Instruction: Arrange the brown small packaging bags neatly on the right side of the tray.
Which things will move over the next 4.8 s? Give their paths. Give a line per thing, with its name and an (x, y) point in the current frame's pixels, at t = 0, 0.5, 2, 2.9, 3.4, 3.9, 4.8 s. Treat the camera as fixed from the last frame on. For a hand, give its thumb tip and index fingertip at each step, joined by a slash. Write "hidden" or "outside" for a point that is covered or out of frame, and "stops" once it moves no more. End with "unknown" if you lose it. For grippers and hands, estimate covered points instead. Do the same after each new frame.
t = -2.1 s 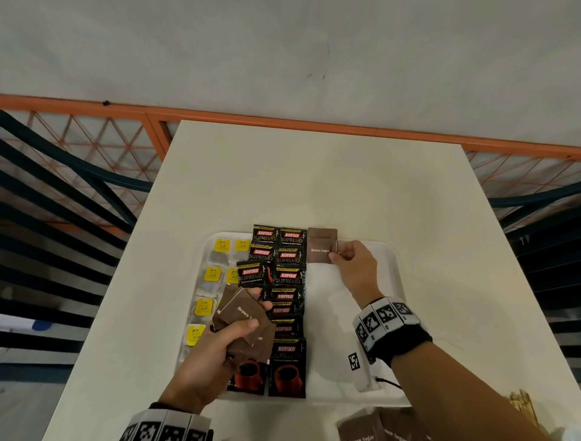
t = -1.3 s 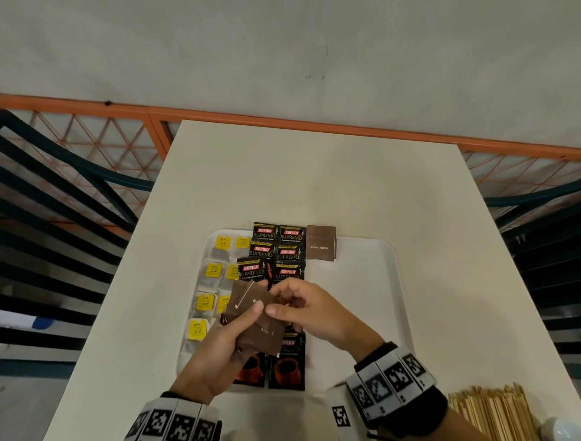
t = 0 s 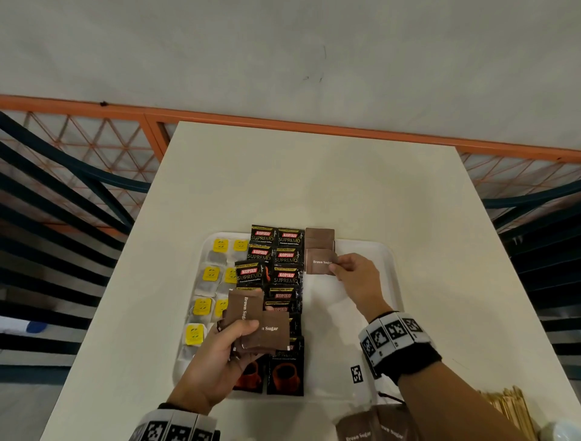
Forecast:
stack of brown sugar packets: (255, 323) (255, 324) (245, 333) (252, 351) (261, 345) (254, 341) (252, 340)
brown sugar packet: hidden hidden hidden (270, 316) (292, 346) (295, 305) (318, 285)
left hand: (266, 330)/(269, 306) (261, 324)/(267, 303) (257, 331)/(264, 312) (270, 347)/(273, 324) (281, 346)/(281, 317) (264, 341)/(271, 313) (263, 333)/(267, 310)
right hand: (331, 264)/(333, 260) (332, 261)/(341, 260) (326, 272)/(330, 270) (278, 304)/(273, 302) (282, 323)/(286, 295) (305, 309)/(298, 303) (325, 279)/(335, 277)

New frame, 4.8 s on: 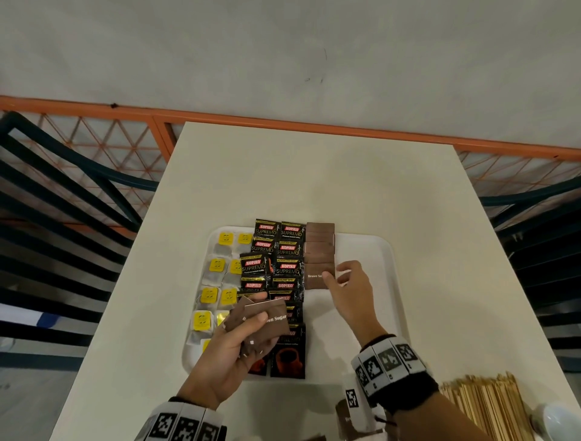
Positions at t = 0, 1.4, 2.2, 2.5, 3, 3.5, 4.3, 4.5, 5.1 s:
stack of brown sugar packets: (257, 323) (257, 334) (260, 341) (261, 345) (266, 342) (266, 341) (246, 344) (248, 347) (261, 348)
brown sugar packet: hidden hidden (279, 325) (310, 304) (319, 295) (317, 299) (319, 297) (319, 297) hidden
brown sugar packet: hidden hidden hidden hidden hidden hidden (317, 330) (324, 314) (320, 313)
left hand: (267, 316)/(270, 296) (265, 329)/(273, 307) (278, 333)/(278, 313) (271, 339)/(282, 316) (277, 340)/(278, 314) (276, 335)/(275, 317) (262, 338)/(264, 320) (255, 346)/(265, 322) (272, 350)/(272, 321)
right hand: (325, 270)/(335, 268) (329, 286)/(332, 285) (291, 330)/(291, 328) (323, 312)/(320, 310) (330, 298)/(332, 298) (325, 296)/(331, 297) (327, 336)/(327, 336) (333, 321)/(333, 319) (326, 306)/(334, 306)

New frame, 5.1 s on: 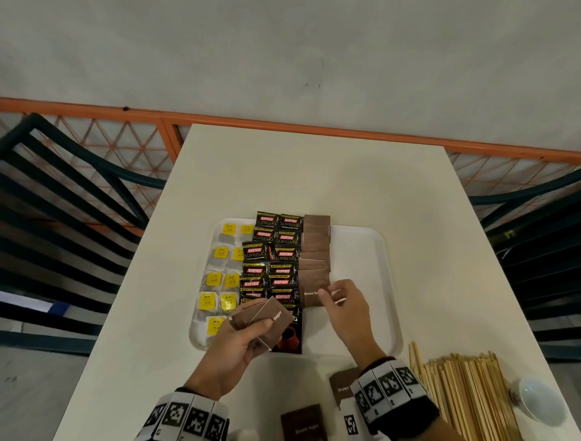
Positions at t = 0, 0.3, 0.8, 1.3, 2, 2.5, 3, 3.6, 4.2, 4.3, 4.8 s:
stack of brown sugar packets: (261, 322) (259, 322) (254, 326) (256, 329) (253, 351) (256, 351) (259, 349) (257, 366) (264, 364) (266, 366) hidden
brown sugar packet: hidden (280, 321) (324, 299) (316, 303) (314, 301) hidden hidden hidden hidden hidden hidden
brown sugar packet: hidden hidden hidden hidden (307, 321) (318, 310) (319, 313) hidden hidden hidden hidden
brown sugar packet: hidden hidden hidden hidden hidden hidden hidden (293, 345) (320, 330) (323, 327) (319, 323)
left hand: (271, 323)/(271, 299) (275, 321)/(276, 304) (263, 326)/(265, 308) (267, 328)/(267, 315) (256, 354)/(264, 335) (262, 351)/(263, 330) (267, 348)/(267, 330) (263, 348)/(273, 344) (262, 360)/(273, 345) (265, 362)/(275, 349) (266, 351)/(276, 343)
right hand: (321, 288)/(329, 287) (294, 318)/(289, 311) (335, 307)/(336, 305) (323, 302)/(328, 300) (320, 331)/(315, 327) (329, 313)/(332, 317) (305, 315)/(305, 317) (306, 324)/(299, 326) (328, 335)/(332, 324) (330, 334)/(332, 330) (324, 318)/(332, 311)

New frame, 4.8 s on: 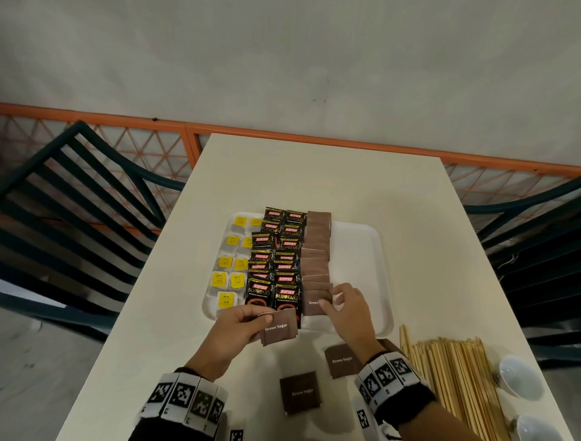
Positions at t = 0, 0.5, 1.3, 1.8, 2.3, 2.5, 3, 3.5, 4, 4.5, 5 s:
brown sugar packet: (278, 326) (316, 320) (316, 310) (316, 310) (316, 310) (316, 310) (316, 310) (316, 310) (316, 310) (316, 310) hidden
dark brown sugar packet: (300, 393) (300, 393) (299, 360) (298, 347) hidden hidden hidden hidden hidden hidden hidden
brown sugar packet: (342, 360) (342, 360) (340, 361) (335, 372) (338, 365) hidden hidden hidden hidden hidden hidden
bunch of brown sugar packets: (390, 346) (390, 346) (390, 346) (390, 346) (390, 346) (384, 369) (364, 365) (388, 371) (383, 385) (369, 365) (330, 347)
small stack of brown sugar packets: hidden hidden hidden hidden (330, 369) (330, 367) (328, 373) (337, 388) (333, 391) (322, 367) hidden
left hand: (269, 316)/(278, 311) (301, 371)/(297, 353) (296, 358)/(303, 354) (298, 342)/(305, 338) (338, 371)/(348, 361) (330, 368)/(339, 360) (327, 372)/(334, 369) (336, 389)/(341, 380) (333, 391)/(346, 371) (326, 373)/(335, 357) (333, 325)/(354, 332)
right hand: (321, 297)/(329, 292) (322, 314)/(320, 310) (338, 357)/(336, 341) (343, 365)/(342, 361) (350, 356)/(362, 361) (381, 368)/(398, 347) (368, 366)/(370, 346) (382, 359)/(374, 329) (389, 387)/(381, 351) (362, 377)/(356, 353) (314, 346)/(305, 306)

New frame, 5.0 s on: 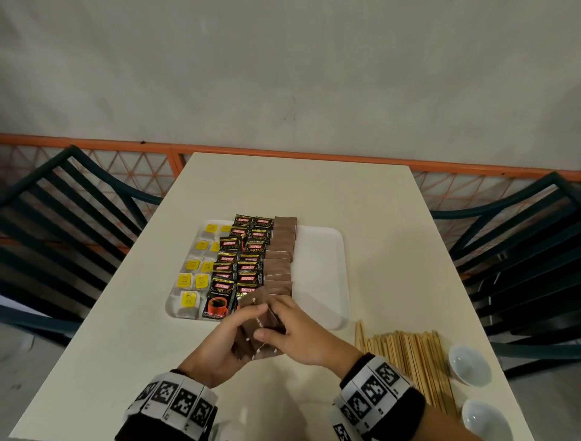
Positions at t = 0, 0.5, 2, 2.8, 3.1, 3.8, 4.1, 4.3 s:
bunch of brown sugar packets: (260, 326) (245, 340) (189, 324) (199, 322) (195, 322) (184, 310) (188, 311) (200, 312)
brown sugar packet: hidden hidden hidden (214, 319) (225, 316) (269, 310) stops
left hand: (267, 307)/(286, 313) (262, 327)/(270, 320) (199, 322)/(214, 308) (212, 325)/(225, 315) (216, 319)/(224, 311) (195, 309)/(209, 299) (198, 315)/(212, 300) (210, 319)/(218, 303)
right hand: (253, 330)/(252, 296) (224, 365)/(232, 297) (289, 297)/(284, 296) (232, 307)/(231, 305) (236, 316)/(235, 311) (279, 307)/(276, 302) (278, 308)/(276, 304) (271, 303)/(271, 293)

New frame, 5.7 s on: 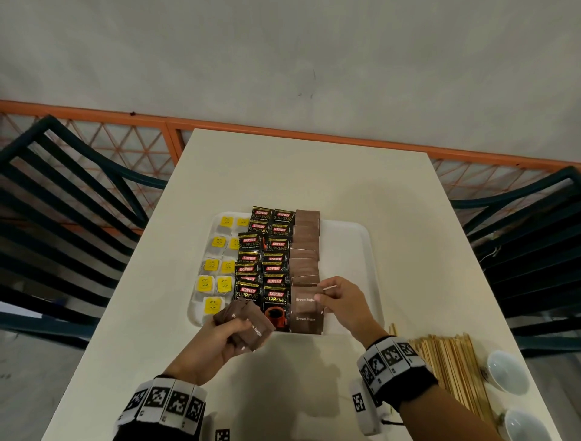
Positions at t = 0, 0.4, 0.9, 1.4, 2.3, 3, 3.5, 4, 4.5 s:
bunch of brown sugar packets: (245, 325) (248, 323) (243, 320) (236, 316) (251, 313) (237, 308) (248, 303) (241, 299) (243, 303)
brown sugar packet: hidden (264, 322) (265, 309) (295, 277) (304, 280) stops
brown sugar packet: hidden hidden hidden hidden hidden hidden (256, 300) (264, 296) (304, 247)
left hand: (250, 324)/(258, 310) (258, 319)/(262, 305) (259, 313)/(263, 304) (244, 307)/(254, 303) (260, 311)/(262, 299) (246, 305)/(255, 295) (254, 303)/(257, 290) (258, 298)/(257, 288) (252, 300)/(253, 289)
right hand: (314, 296)/(317, 288) (315, 288)/(321, 278) (274, 308)/(274, 302) (305, 284)/(300, 269) (314, 276)/(316, 267) (311, 266)/(307, 265) (313, 264)/(320, 257) (272, 294)/(273, 294) (313, 246)/(312, 243)

